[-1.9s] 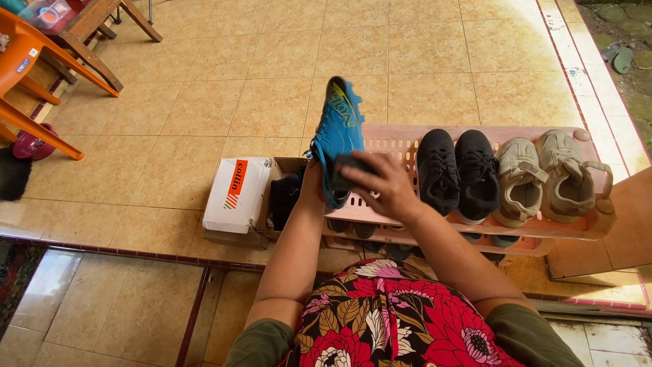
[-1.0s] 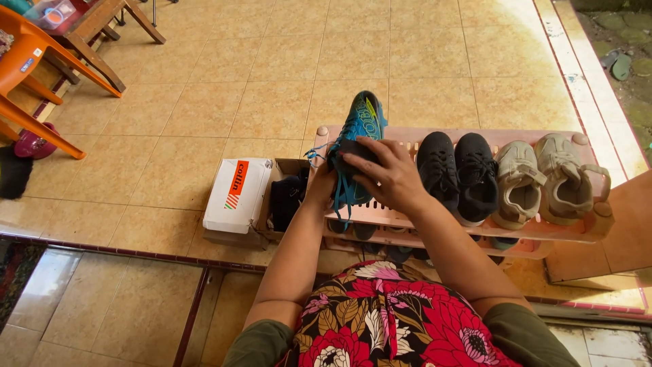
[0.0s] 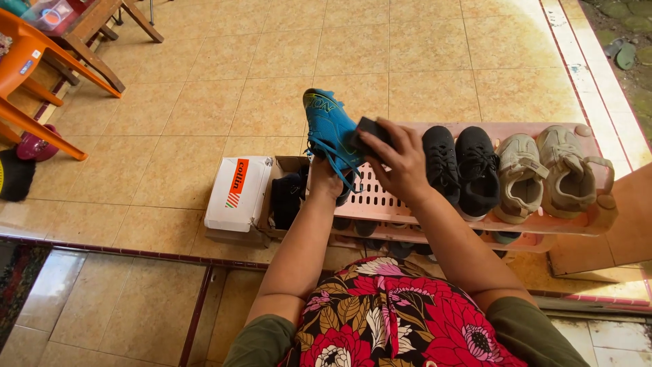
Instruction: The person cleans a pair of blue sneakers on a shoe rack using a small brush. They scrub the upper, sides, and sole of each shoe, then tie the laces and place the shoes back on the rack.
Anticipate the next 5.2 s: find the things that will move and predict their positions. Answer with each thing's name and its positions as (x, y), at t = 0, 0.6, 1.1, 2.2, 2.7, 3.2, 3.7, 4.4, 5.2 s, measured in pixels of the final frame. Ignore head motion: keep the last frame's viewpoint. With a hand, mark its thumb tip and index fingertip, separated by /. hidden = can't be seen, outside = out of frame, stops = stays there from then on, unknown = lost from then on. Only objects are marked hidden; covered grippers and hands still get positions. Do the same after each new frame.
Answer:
blue soccer shoe: (333, 133) (332, 138) (336, 135) (369, 168) (366, 164) (344, 152) (345, 156) (354, 154) (371, 165)
small black shoe brush: (373, 140) (357, 166) (351, 171) (406, 135) (416, 122) (412, 136) (383, 145) (355, 182) (421, 121)
left hand: (333, 146)/(333, 136) (330, 145)/(336, 136) (334, 151)/(335, 140) (353, 174)/(358, 165) (351, 171)/(351, 152) (359, 152)/(359, 124) (362, 155)/(360, 126) (358, 161)/(355, 133) (352, 168)/(353, 149)
right hand: (368, 156)/(364, 136) (359, 180)/(348, 168) (357, 185)/(347, 170) (398, 146)/(397, 125) (410, 137)/(414, 112) (434, 126)/(411, 117) (387, 159)/(384, 131) (361, 201)/(345, 186) (410, 135)/(412, 112)

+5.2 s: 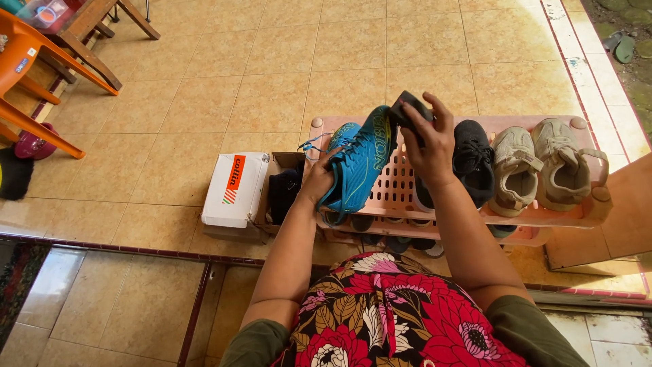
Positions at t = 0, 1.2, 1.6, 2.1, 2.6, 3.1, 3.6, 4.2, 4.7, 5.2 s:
blue soccer shoe: (364, 161) (359, 145) (360, 140) (367, 144) (362, 136) (363, 144) (362, 137) (371, 147) (372, 145) (367, 143)
small black shoe brush: (411, 115) (385, 123) (379, 130) (401, 115) (366, 144) (397, 117) (371, 143) (412, 110) (412, 108) (383, 121)
left hand: (345, 165)/(346, 145) (346, 151)/(348, 133) (349, 149)/(348, 124) (354, 150)/(353, 129) (346, 149)/(348, 126) (350, 150)/(351, 128) (336, 142)/(348, 126) (368, 165)/(356, 134) (376, 170)/(352, 132) (375, 168)/(349, 127)
right hand: (400, 130)/(401, 107) (380, 137)/(378, 113) (374, 148)/(371, 125) (394, 129)/(394, 107) (364, 162)/(358, 143) (392, 131)/(393, 107) (369, 160)/(365, 140) (401, 124)/(403, 100) (401, 123)/(399, 101) (381, 136)/(377, 113)

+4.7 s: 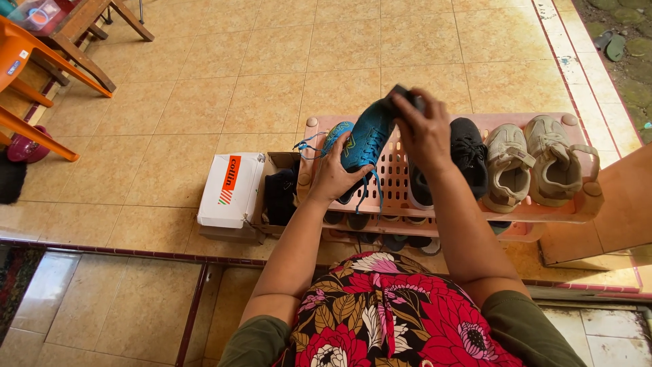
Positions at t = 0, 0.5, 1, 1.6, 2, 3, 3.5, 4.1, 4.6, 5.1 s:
blue soccer shoe: (368, 142) (363, 140) (362, 145) (360, 143) (357, 136) (358, 138) (356, 141) (354, 140) (360, 143) (350, 144)
small black shoe brush: (406, 104) (378, 117) (364, 122) (369, 118) (373, 117) (355, 128) (375, 105) (387, 101) (394, 90) (370, 122)
left hand: (372, 167)/(348, 129) (371, 165)/(345, 124) (364, 168)/(348, 131) (372, 165)/(347, 127) (369, 161)/(342, 123) (368, 160)/(345, 129) (364, 156)/(342, 130) (342, 145)/(341, 130) (337, 142)/(352, 137) (327, 138)/(347, 131)
right hand: (396, 119)/(394, 97) (377, 132)/(372, 110) (361, 139)/(353, 119) (366, 134)/(358, 113) (371, 135)/(364, 114) (356, 148)/(342, 128) (374, 123)/(365, 100) (384, 118)/(382, 94) (389, 106)/(391, 82) (370, 140)/(367, 117)

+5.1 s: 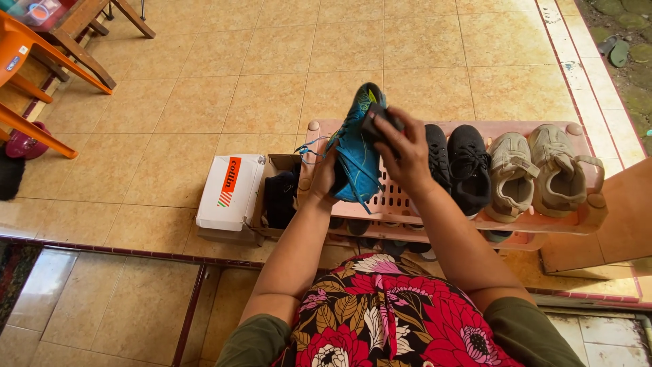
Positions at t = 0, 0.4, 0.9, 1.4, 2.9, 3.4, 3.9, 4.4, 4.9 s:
blue soccer shoe: (359, 146) (357, 139) (362, 140) (340, 126) (372, 131) (381, 132) (389, 143) (388, 137) (369, 152)
small black shoe brush: (381, 125) (392, 120) (405, 95) (358, 158) (394, 132) (375, 135) (433, 98) (436, 101) (404, 132)
left hand: (336, 139)/(356, 133) (334, 137)/(354, 130) (335, 134)/(359, 127) (324, 126)/(340, 124) (351, 145)/(358, 124) (386, 168)/(370, 131) (387, 176)/(369, 135) (373, 167)/(364, 136) (366, 164)/(356, 148)
right hand: (380, 143)/(378, 120) (389, 139)/(390, 116) (400, 110)/(404, 85) (357, 173)/(352, 157) (391, 148)/(395, 124) (376, 153)/(370, 130) (424, 113)/(428, 86) (431, 111)/(440, 87) (401, 136)/(405, 117)

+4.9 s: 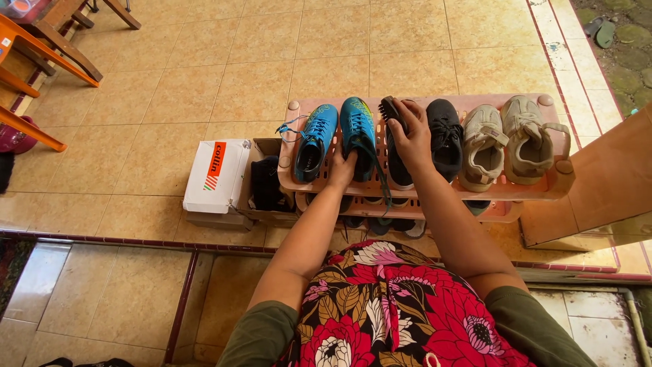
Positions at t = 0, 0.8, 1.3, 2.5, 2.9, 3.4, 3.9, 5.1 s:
blue soccer shoe: (358, 137) (371, 137) (371, 136) (396, 156) stops
blue soccer shoe: (316, 143) (316, 143) (316, 143) (350, 130) (348, 131) (348, 122) (358, 142) (361, 133)
small black shoe brush: (392, 115) (392, 119) (399, 117) (389, 122) (390, 122) (358, 138) (374, 97) (400, 66)
left hand: (356, 151)/(345, 135) (363, 148)/(360, 137) (364, 148)/(351, 135) (356, 166)/(334, 119) (349, 148)/(315, 114) (342, 145)/(333, 125) (352, 162)/(341, 126) (357, 165)/(338, 123)
right hand: (390, 120)/(394, 100) (388, 122)/(392, 103) (395, 119)/(399, 101) (385, 128)/(388, 108) (388, 127)/(391, 108) (356, 152)/(352, 129) (370, 116)/(364, 95) (393, 80)/(394, 56)

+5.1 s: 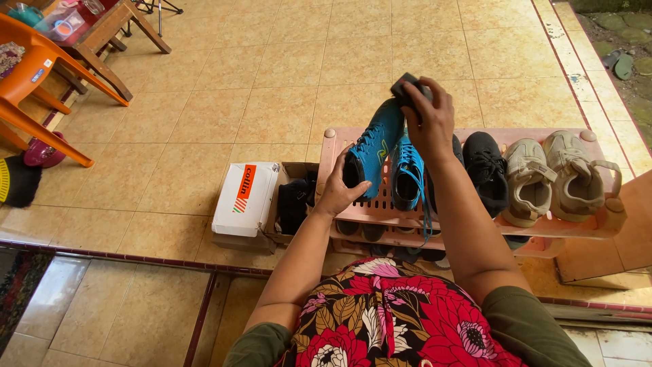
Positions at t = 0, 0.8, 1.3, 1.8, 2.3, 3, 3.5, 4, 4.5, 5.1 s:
blue soccer shoe: (373, 149) (369, 150) (366, 139) (368, 149) (334, 131) (331, 128) (340, 131) (351, 135) (360, 141) (357, 145)
small black shoe brush: (412, 93) (395, 100) (359, 154) (398, 102) (349, 165) (343, 165) (364, 137) (356, 151) (355, 156) (369, 140)
left hand: (370, 184)/(353, 145) (367, 179)/(350, 143) (362, 175)/(347, 145) (364, 176)/(351, 148) (324, 150)/(321, 138) (320, 145)/(316, 136) (329, 149)/(327, 137) (336, 155)/(336, 143) (353, 167)/(342, 147) (342, 163)/(341, 147)
right hand: (405, 106)/(406, 84) (390, 116)/(388, 94) (357, 172)/(350, 153) (389, 117)/(390, 95) (352, 183)/(342, 163) (343, 181)/(335, 161) (363, 151)/(360, 129) (356, 166)/(348, 146) (355, 169)/(347, 149) (369, 157)/(364, 135)

